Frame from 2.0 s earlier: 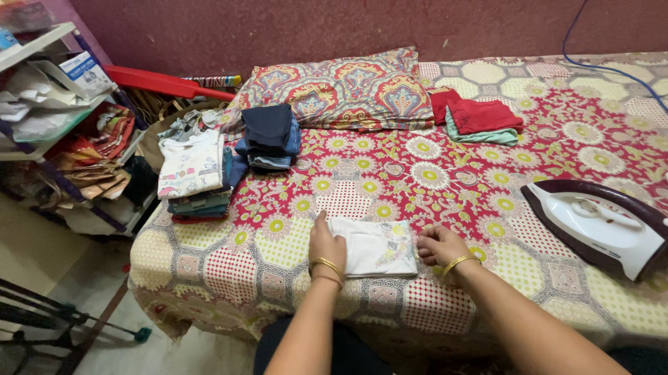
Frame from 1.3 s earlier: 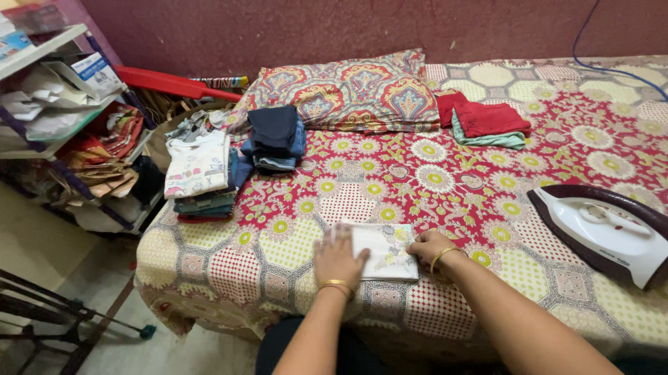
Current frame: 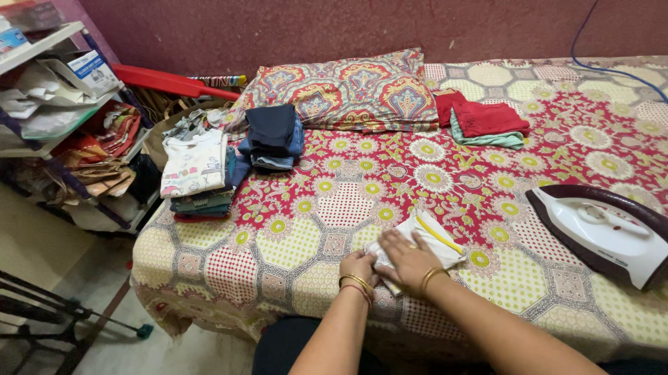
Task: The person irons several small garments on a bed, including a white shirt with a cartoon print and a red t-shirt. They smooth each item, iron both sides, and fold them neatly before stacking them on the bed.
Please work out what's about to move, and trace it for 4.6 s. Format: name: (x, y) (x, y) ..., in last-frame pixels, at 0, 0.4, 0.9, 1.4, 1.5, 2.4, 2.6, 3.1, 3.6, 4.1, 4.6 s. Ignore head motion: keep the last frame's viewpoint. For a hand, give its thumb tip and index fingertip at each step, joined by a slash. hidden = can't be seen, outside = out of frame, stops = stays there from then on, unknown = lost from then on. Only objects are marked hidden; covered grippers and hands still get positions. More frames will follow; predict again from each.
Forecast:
white cartoon-print shirt with yellow trim: (415, 248) (402, 252) (383, 235) (268, 144) (209, 104) (185, 167) stops
red t-shirt with black lettering: (490, 119) (490, 119) (490, 119) (490, 119) (490, 119) (490, 119) (490, 119) (490, 119) (490, 119) (460, 173) (429, 235)
left hand: (373, 254)/(371, 249) (373, 257)/(362, 246) (373, 243)/(356, 217) (252, 133)/(232, 112) (204, 113)/(173, 94) (391, 217)/(375, 203) (415, 229)/(402, 209) (419, 210)/(405, 189) (413, 207)/(404, 188) (417, 220)/(406, 198) (371, 253)/(354, 237)
right hand: (376, 264)/(381, 235) (406, 248)/(416, 218) (396, 236)/(402, 217) (373, 246)/(384, 220) (373, 246)/(384, 220) (396, 229)/(404, 210) (432, 212)/(445, 196) (448, 161)/(458, 146) (451, 144)/(470, 131) (447, 212)/(452, 199) (483, 226)/(479, 210)

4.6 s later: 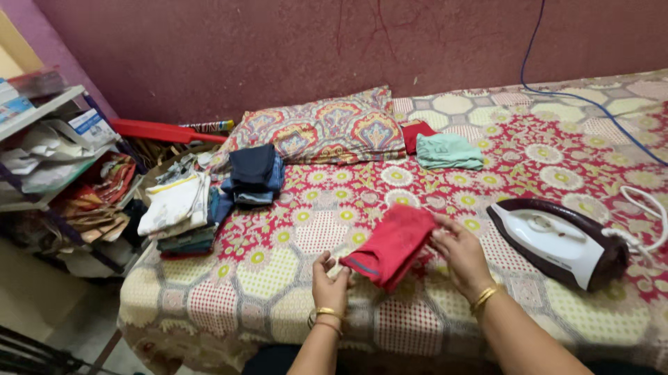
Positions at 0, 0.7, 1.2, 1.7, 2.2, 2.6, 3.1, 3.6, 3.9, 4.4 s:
red t-shirt with black lettering: (392, 246) (401, 259) (376, 247) (382, 276) (387, 277) (391, 280) (391, 245) (384, 158) (386, 214) (385, 230)
left hand: (345, 268)/(330, 254) (386, 276)/(380, 267) (335, 199)/(333, 202) (309, 246)/(300, 240) (325, 266)/(322, 258) (325, 246)/(324, 238) (320, 206)/(316, 201) (319, 179)/(311, 162) (334, 248)/(322, 235) (331, 275)/(319, 262)
right hand: (437, 234)/(434, 220) (427, 278)/(440, 250) (435, 245)/(432, 239) (431, 249)/(432, 243) (430, 255)/(430, 248) (394, 289)/(404, 263) (456, 206)/(453, 200) (471, 167)/(471, 163) (466, 253)/(465, 244) (473, 270)/(470, 264)

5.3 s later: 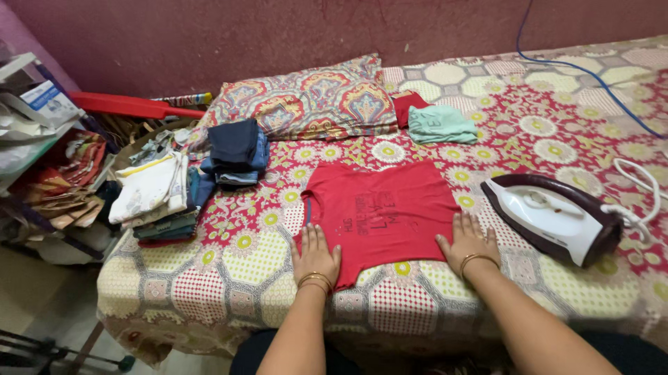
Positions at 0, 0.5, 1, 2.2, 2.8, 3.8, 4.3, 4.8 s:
white and maroon electric iron: (551, 216) (544, 213) (463, 238) (322, 217) (335, 269) (421, 236) (477, 248) (396, 258)
left hand: (337, 246)/(315, 225) (330, 251)/(302, 234) (314, 256)/(297, 257) (261, 251)/(268, 261) (230, 260)/(251, 262) (324, 233)/(318, 228) (348, 242)/(329, 227) (323, 234)/(320, 223)
right hand: (437, 236)/(456, 212) (559, 190)/(561, 183) (462, 225)/(462, 213) (330, 211)/(334, 204) (344, 267)/(352, 247) (435, 207)/(435, 206) (472, 238)/(478, 225) (392, 240)/(399, 230)

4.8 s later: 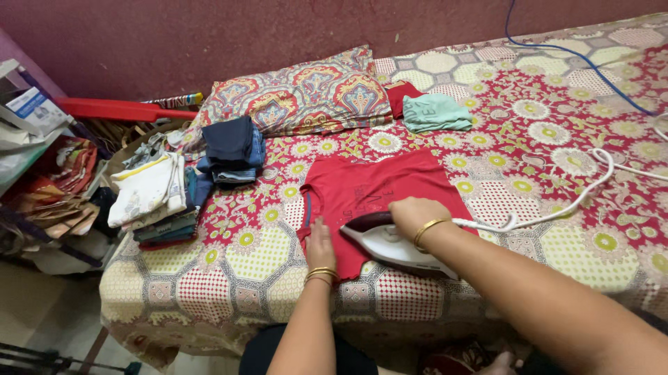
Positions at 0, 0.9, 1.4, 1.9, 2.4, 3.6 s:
white and maroon electric iron: (402, 244) (466, 202) (449, 181) (450, 160) (410, 180) (417, 143)
left hand: (325, 227)/(321, 217) (402, 151)/(400, 148) (404, 144)/(403, 142) (311, 176)/(298, 179) (322, 176)/(322, 162) (308, 165)/(307, 152)
right hand: (395, 228)/(401, 218) (469, 185)/(465, 181) (458, 159)/(454, 162) (440, 152)/(447, 146) (408, 167)/(409, 159) (412, 133)/(412, 127)

